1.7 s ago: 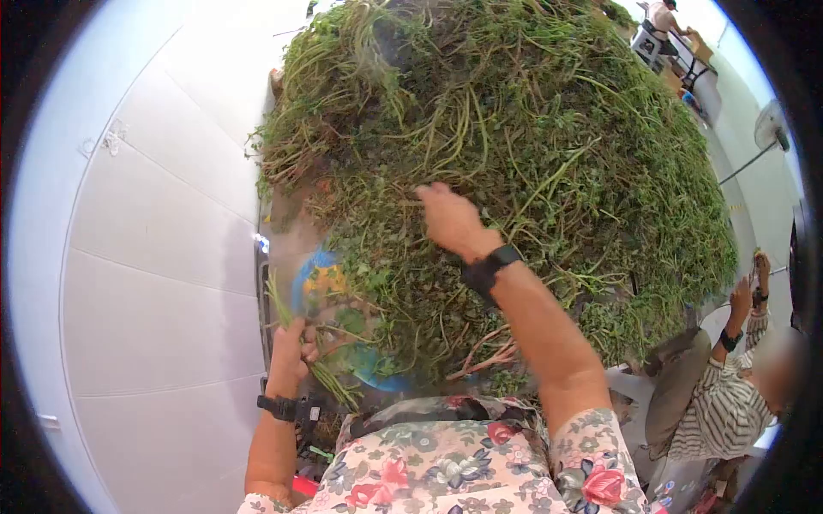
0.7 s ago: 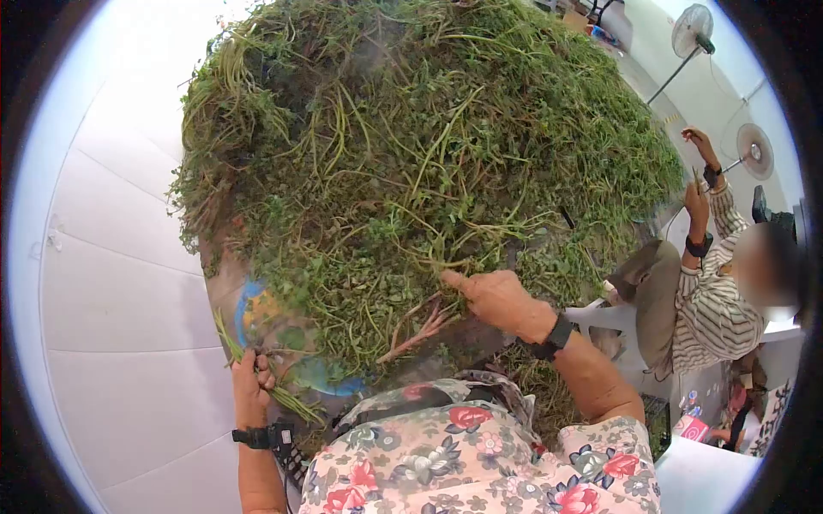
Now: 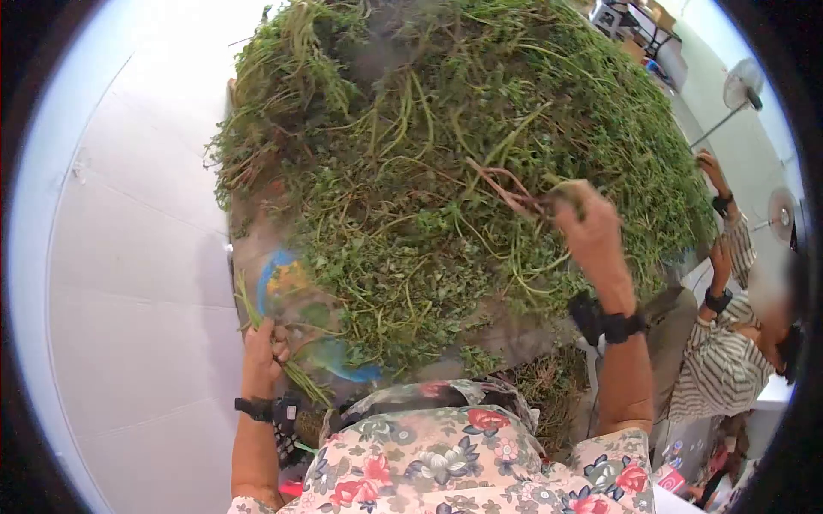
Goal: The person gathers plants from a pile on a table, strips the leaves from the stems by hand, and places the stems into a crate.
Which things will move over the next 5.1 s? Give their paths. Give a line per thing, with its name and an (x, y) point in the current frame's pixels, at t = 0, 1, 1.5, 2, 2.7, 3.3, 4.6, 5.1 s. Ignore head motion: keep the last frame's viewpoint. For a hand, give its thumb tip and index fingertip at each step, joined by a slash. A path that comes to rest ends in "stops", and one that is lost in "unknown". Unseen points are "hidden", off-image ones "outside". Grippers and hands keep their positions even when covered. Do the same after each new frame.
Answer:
reddish forked stem: (508, 190) (500, 231) stops
right hand: (561, 202)/(560, 185) (388, 270)/(375, 265) (386, 316)/(369, 293) (451, 324)/(451, 297) (474, 321)/(476, 294) (502, 334)/(509, 317) (598, 287)/(610, 275) (542, 311)/(553, 291)

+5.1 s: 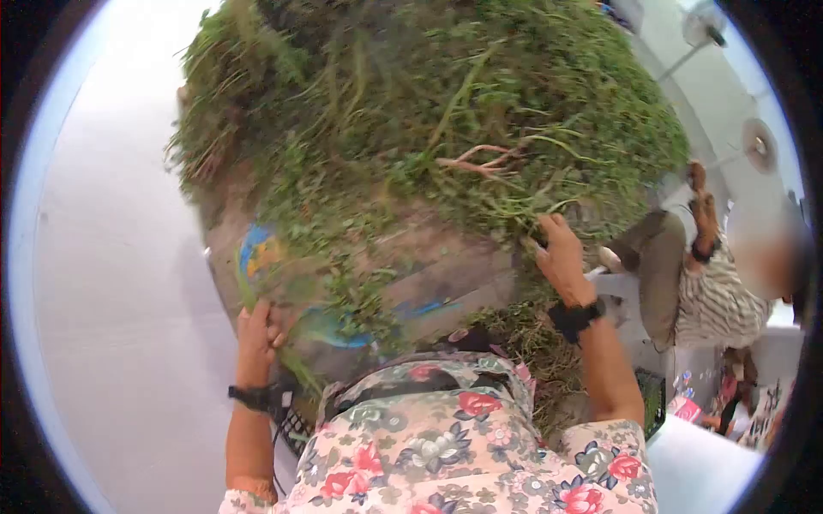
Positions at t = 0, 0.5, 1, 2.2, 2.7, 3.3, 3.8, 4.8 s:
bundle of stripped green stems: (267, 332) (264, 324) (267, 328) (264, 334) (264, 331) (262, 323) (256, 317) (257, 317)
long bare green stem: (457, 96) (457, 96) (457, 96) (472, 82) (376, 172) (372, 246) stops
tangled clump of leafy plants: hidden hidden hidden hidden (337, 48) (337, 48) (295, 48) (401, 77)
right hand: (531, 241)/(539, 219) (330, 268)/(325, 233) (457, 253)/(453, 243) (470, 87)/(469, 92) (404, 232)/(411, 225) (387, 43)/(390, 43) (299, 22)/(303, 25) (441, 30)/(445, 25)

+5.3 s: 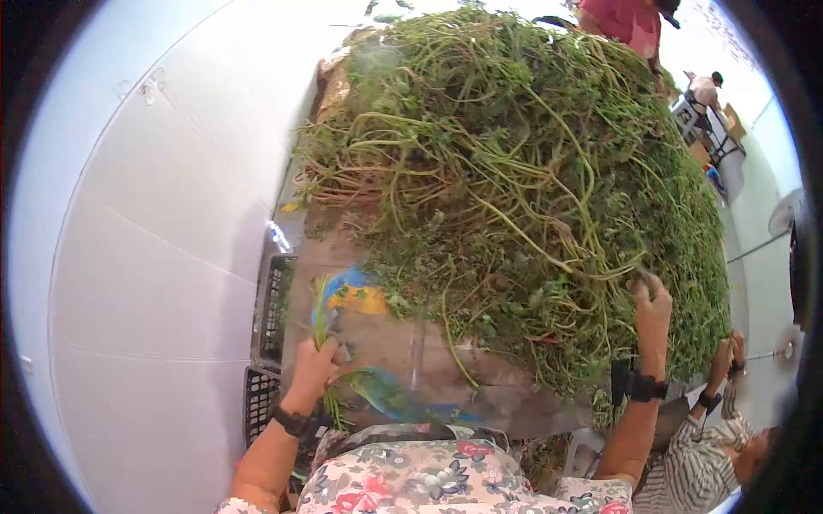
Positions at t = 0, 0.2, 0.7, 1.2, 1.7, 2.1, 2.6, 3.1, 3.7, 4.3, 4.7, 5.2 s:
bundle of stripped green stems: (321, 353) (322, 353) (325, 356) (327, 360) (324, 360) (325, 361) (324, 362) (325, 360) (322, 359) (251, 373) (197, 426) (255, 429)
tangled clump of leafy plants: (540, 212) (551, 229) (551, 229) (551, 229) (551, 229) (551, 229) (551, 229) (551, 229) (551, 229) hidden hidden hidden
branching leafy green plant: hidden hidden hidden hidden hidden hidden (550, 182) (525, 156) (765, 237) (487, 305) (488, 298) (490, 298)
left hand: (337, 341)/(338, 353) (337, 340)/(336, 349) (338, 342)/(334, 349) (341, 346)/(337, 355) (340, 344)/(336, 354) (338, 344)/(335, 354) (337, 345)/(336, 351) (340, 343)/(338, 350) (337, 345)/(335, 351) (238, 357)/(250, 363) (176, 407)/(185, 406) (223, 426)/(218, 424)
right hand: (641, 282)/(638, 274) (668, 275)/(658, 272) (647, 321)/(630, 315) (640, 406)/(636, 395) (521, 394)/(512, 388) (507, 441)/(506, 424) (583, 213)/(586, 191) (579, 168)/(578, 168) unknown

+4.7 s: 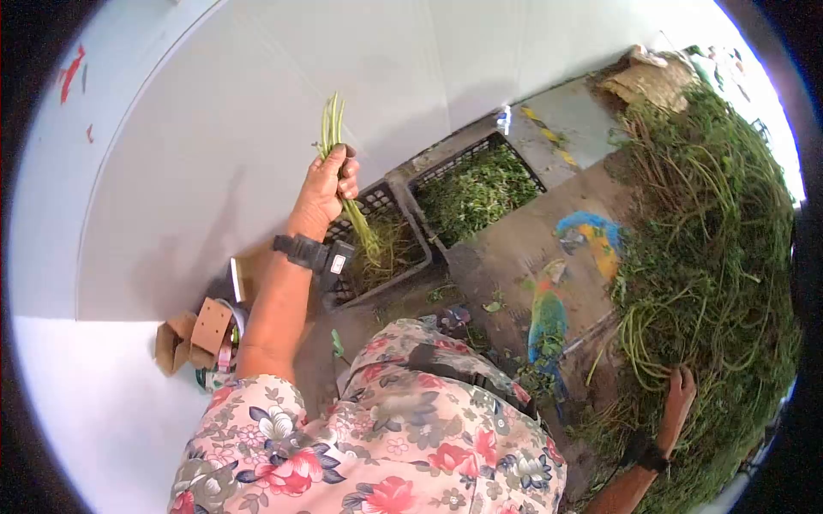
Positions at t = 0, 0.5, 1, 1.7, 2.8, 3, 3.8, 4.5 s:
bundle of stripped green stems: (342, 182) (365, 237) hidden hidden hidden hidden hidden hidden
branching leafy green plant: (646, 353) (649, 355) hidden (670, 339) (664, 372) (658, 373) (659, 389) (681, 383)
left hand: (342, 144)/(350, 154) (340, 205)/(333, 198) (528, 186)/(526, 190) (626, 352)/(622, 364) (616, 376)/(618, 374) (607, 389)/(611, 391) (622, 384)/(622, 386) (605, 381)/(603, 374)

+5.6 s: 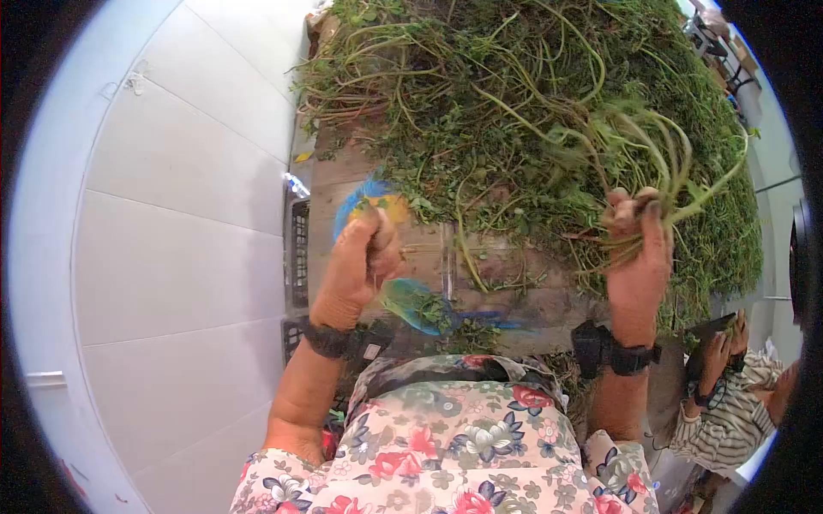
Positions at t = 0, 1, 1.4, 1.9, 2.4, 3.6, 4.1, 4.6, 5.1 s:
branching leafy green plant: (649, 180) (480, 226) (662, 158) (422, 231) (391, 222) (347, 209) (391, 213) (433, 210) (426, 217)
left hand: (368, 204)/(373, 240) (420, 294)/(429, 281) (438, 291)/(449, 277) (472, 290)/(487, 271) (416, 217)/(435, 197) (373, 216)/(385, 227) (429, 242)/(436, 249) (453, 248)/(468, 244) (441, 256)/(436, 272)
right hand: (649, 204)/(632, 192) (496, 261)/(503, 248) (652, 241)/(622, 216) (437, 329)/(429, 316) (484, 297)/(469, 291) (531, 257)/(517, 237) (504, 241)/(490, 232) (450, 269)/(435, 265) (510, 235)/(508, 205)

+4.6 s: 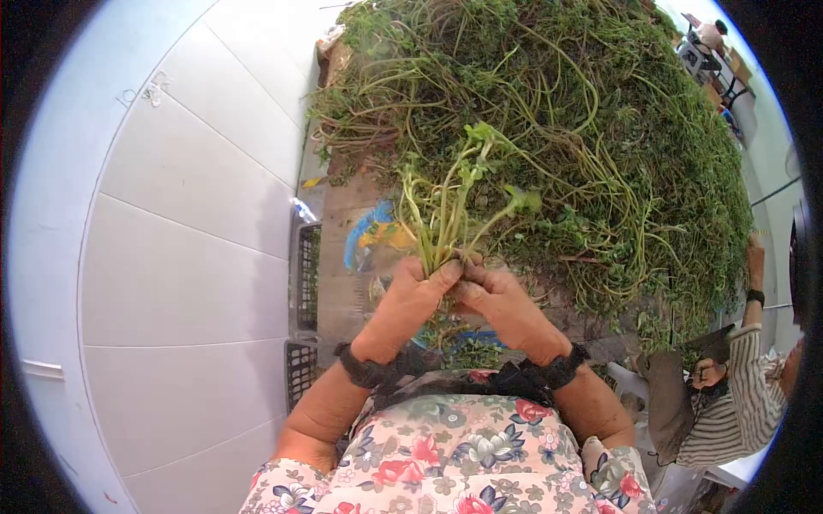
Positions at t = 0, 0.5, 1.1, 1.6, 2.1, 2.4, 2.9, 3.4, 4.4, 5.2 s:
branching leafy green plant: (441, 231) (435, 238) (457, 250) (469, 256) (451, 267) (477, 273) (481, 269) (467, 273) (483, 304) (486, 295)
left hand: (460, 266)/(473, 263) (449, 273)/(444, 288) (456, 298)/(455, 285) (453, 301)/(446, 291) (434, 309)/(426, 302) (456, 318)/(453, 310) (443, 310)/(445, 302) (421, 314)/(428, 299) (443, 327)/(445, 316) (441, 324)/(447, 313)
right hand: (457, 286)/(443, 284) (512, 253)/(510, 225) (543, 237)/(539, 233) (510, 242)/(506, 245) (535, 292)/(531, 282) (538, 248)/(535, 237) (511, 271)/(507, 271) (534, 285)/(527, 270) (491, 264)/(488, 257) (502, 252)/(492, 243)

